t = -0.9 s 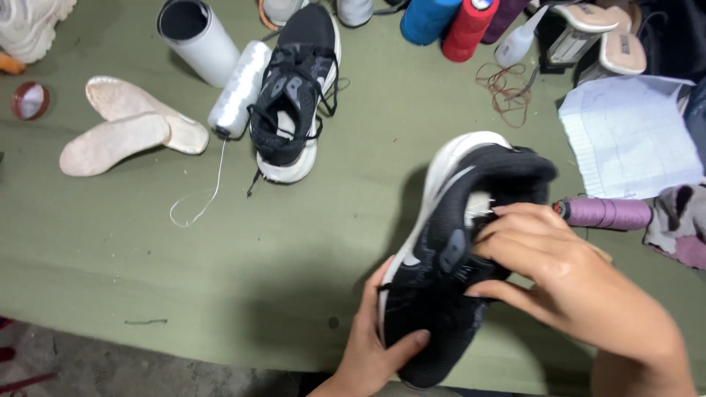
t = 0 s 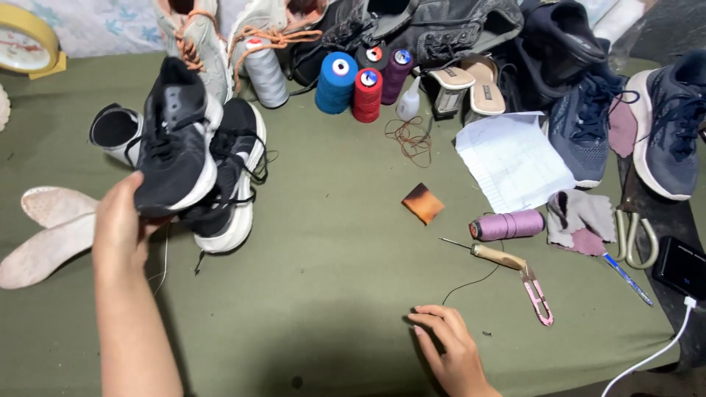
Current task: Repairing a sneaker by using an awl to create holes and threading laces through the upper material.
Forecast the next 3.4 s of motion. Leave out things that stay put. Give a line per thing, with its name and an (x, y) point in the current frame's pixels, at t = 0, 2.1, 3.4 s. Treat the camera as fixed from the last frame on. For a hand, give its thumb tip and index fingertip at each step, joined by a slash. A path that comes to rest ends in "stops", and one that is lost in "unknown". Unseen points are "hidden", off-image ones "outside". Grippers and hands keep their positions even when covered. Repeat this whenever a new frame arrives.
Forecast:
black sneaker with white sole: (176, 138) hidden (180, 161)
worn black and gray work shoe: (351, 24) outside (372, 265)
left hand: (140, 178)/(144, 173) outside (359, 257)/(352, 208)
right hand: (420, 329)/(411, 319) (430, 324)/(417, 314) (393, 309)/(403, 268)

